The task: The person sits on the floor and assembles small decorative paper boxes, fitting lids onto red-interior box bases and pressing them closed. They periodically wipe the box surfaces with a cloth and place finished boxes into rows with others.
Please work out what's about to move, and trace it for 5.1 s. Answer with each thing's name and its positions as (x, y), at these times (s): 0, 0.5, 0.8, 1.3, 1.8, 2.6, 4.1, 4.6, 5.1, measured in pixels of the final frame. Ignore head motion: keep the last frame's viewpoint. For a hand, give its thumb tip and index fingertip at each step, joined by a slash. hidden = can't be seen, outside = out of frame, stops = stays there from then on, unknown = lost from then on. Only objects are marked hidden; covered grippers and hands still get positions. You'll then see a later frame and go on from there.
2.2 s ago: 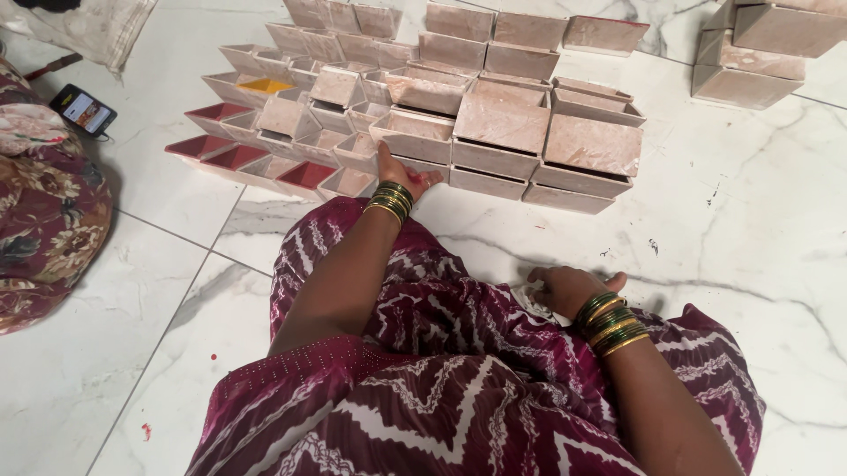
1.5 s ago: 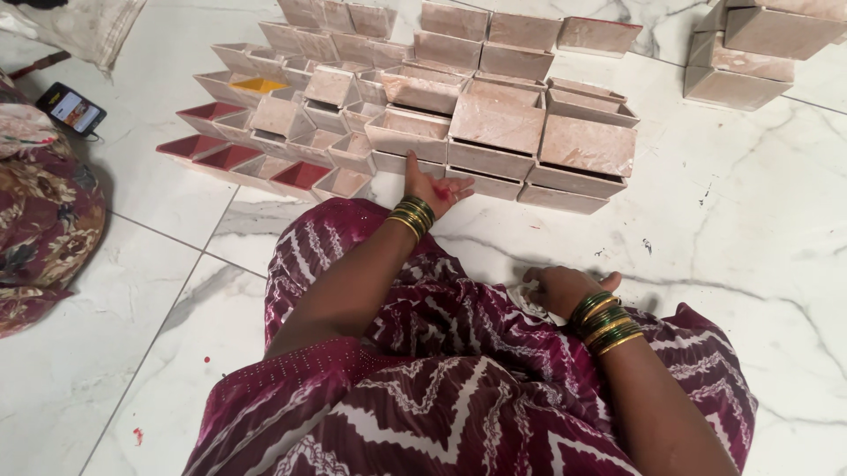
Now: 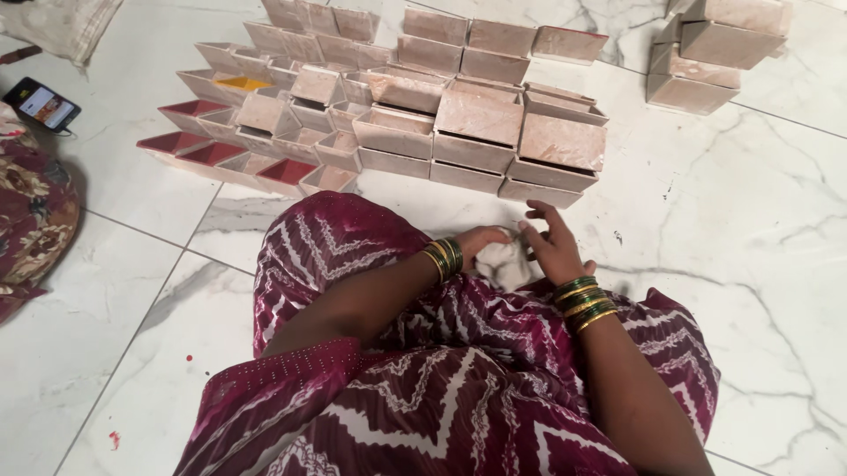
crumpled white cloth: (504, 262) (494, 247) (504, 254) (505, 261) (501, 261) (505, 261) (506, 251) stops
left hand: (514, 232)/(527, 234) (508, 224)/(514, 204) (519, 237)/(511, 194) (517, 247)/(507, 193) (514, 245)/(505, 194) (512, 246)/(510, 192) (506, 235)/(500, 179) stops
right hand: (523, 227)/(530, 205) (559, 203)/(584, 183) (558, 204)/(571, 180) (555, 214)/(574, 180) (563, 196)/(567, 177) (575, 181)/(573, 173) (611, 168)/(586, 178) (611, 169)/(605, 165) (595, 171)/(596, 162)

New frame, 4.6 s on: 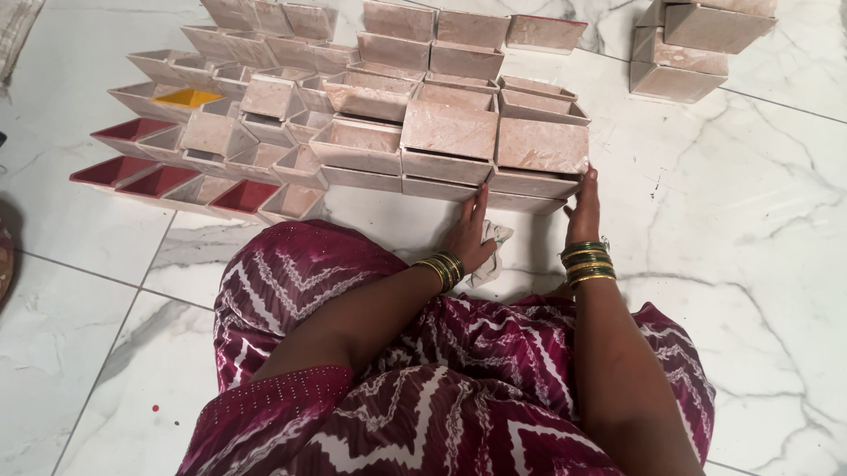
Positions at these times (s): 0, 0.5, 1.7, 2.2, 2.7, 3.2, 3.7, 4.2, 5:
crumpled white cloth: (491, 254) (491, 255) (541, 256) (520, 246) (515, 243) stops
beige paper box with lid: (541, 156) (539, 159) (532, 154) (525, 154) (529, 156) (527, 158) (526, 159) (523, 160) (519, 159)
left hand: (492, 243)/(481, 182) (490, 244)/(481, 182) (513, 177)/(531, 146) (496, 166)/(522, 114) (503, 169)/(528, 117) (500, 180)/(525, 123) (498, 181)/(524, 129) (500, 191)/(519, 136) (551, 199)/(575, 171)
right hand: (595, 169)/(588, 161) (578, 171)/(579, 159) (543, 222)/(571, 204) (517, 226)/(550, 197) (515, 224)/(547, 202) stops

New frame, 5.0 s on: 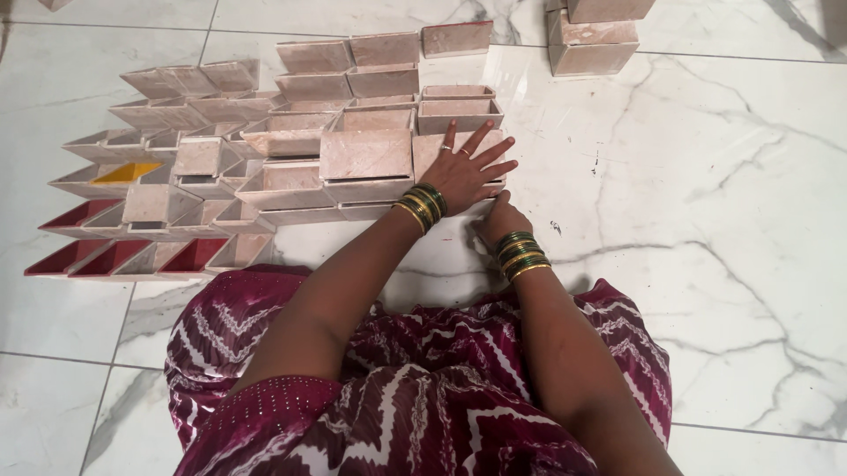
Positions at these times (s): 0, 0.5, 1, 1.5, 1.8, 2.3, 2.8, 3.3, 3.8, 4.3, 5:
left hand: (499, 195)/(516, 163) (501, 193)/(506, 132) (497, 200)/(485, 126) (497, 196)/(487, 125) (497, 197)/(486, 125) (496, 196)/(492, 123) (496, 158)/(476, 106) (475, 204)/(479, 122) (480, 194)/(476, 118) (481, 192)/(476, 113) (487, 197)/(477, 117)

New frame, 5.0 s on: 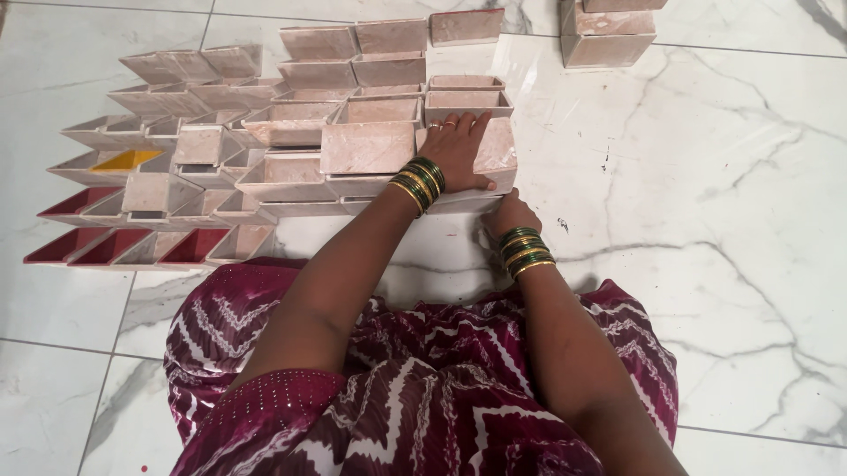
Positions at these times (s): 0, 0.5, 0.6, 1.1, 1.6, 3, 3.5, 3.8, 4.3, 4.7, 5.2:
crumpled white cloth: (487, 239) (486, 241) (485, 242) (485, 239) (486, 233) (485, 236) (484, 235) (483, 236) (484, 238) (485, 237) (517, 211)
left hand: (493, 191)/(485, 109) (488, 193)/(492, 114) (484, 194)/(490, 115) (485, 191)/(491, 112) (484, 191)/(490, 110) (471, 175)/(486, 125) (474, 189)/(487, 134) (492, 193)/(501, 128) (503, 188)/(514, 161) (505, 187)/(519, 153) (505, 186)/(519, 152)
right hand: (486, 216)/(509, 200) (486, 215)/(509, 203) (485, 214)/(509, 202) (483, 214)/(510, 200) (485, 212)/(509, 198) (482, 214)/(508, 199) (481, 214)/(507, 197) (480, 214)/(508, 196) (483, 210)/(508, 195) (481, 213)/(509, 193) (515, 194)/(524, 175)

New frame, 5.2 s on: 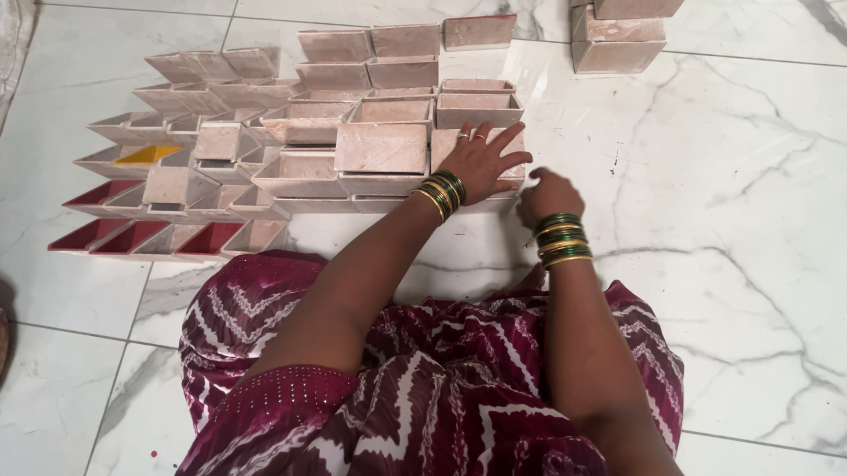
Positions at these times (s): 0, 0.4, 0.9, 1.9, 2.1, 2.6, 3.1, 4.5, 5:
crumpled white cloth: (525, 214) (528, 189) (522, 219) (518, 220) (519, 220) (518, 215) (520, 216) (519, 223) (523, 225)
left hand: (514, 189)/(528, 155) (517, 187)/(517, 144) (512, 191)/(515, 148) (481, 189)/(482, 143) (482, 187)/(483, 143) (389, 159)/(365, 118) (371, 159)/(345, 127) (433, 163)/(373, 108) (461, 197)/(450, 119)
right hand: (523, 197)/(533, 178) (528, 181)/(530, 162) (513, 194)/(529, 151) (517, 200)/(535, 133) (517, 199)/(535, 132) (514, 199)/(536, 133) (516, 198)/(538, 132) (509, 209)/(525, 138) (510, 209)/(530, 184)

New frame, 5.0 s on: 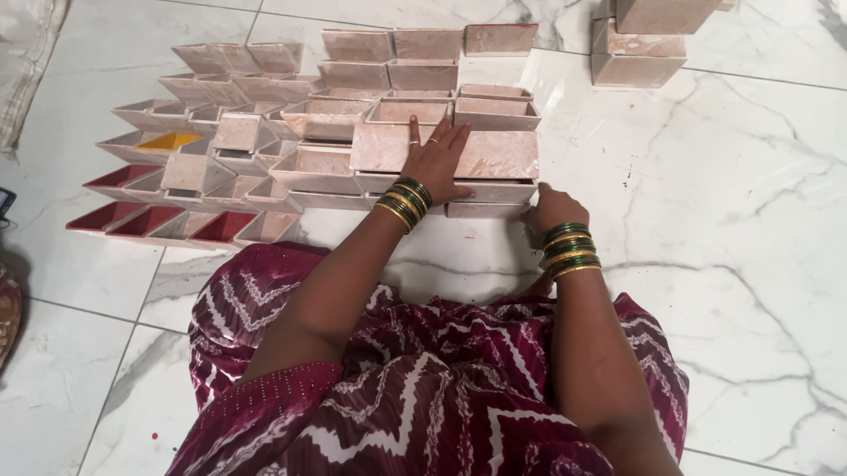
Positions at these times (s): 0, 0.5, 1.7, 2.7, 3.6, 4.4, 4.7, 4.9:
crumpled white cloth: (532, 233) (525, 232) (520, 232) (524, 231) (514, 233) (525, 235) (520, 239) (521, 231)
left hand: (472, 201)/(466, 123) (488, 186)/(488, 134) (473, 193)/(498, 141) (479, 195)/(500, 149) (469, 193)/(499, 150) (306, 225)/(289, 183) (288, 252)/(270, 231) (299, 249)/(279, 219)
right hand: (520, 216)/(541, 192) (512, 214)/(530, 212) (508, 205)/(525, 217) (512, 205)/(534, 211) (508, 209)/(525, 220) (514, 228)/(527, 221) (511, 240)/(518, 209) (506, 226)/(518, 205)

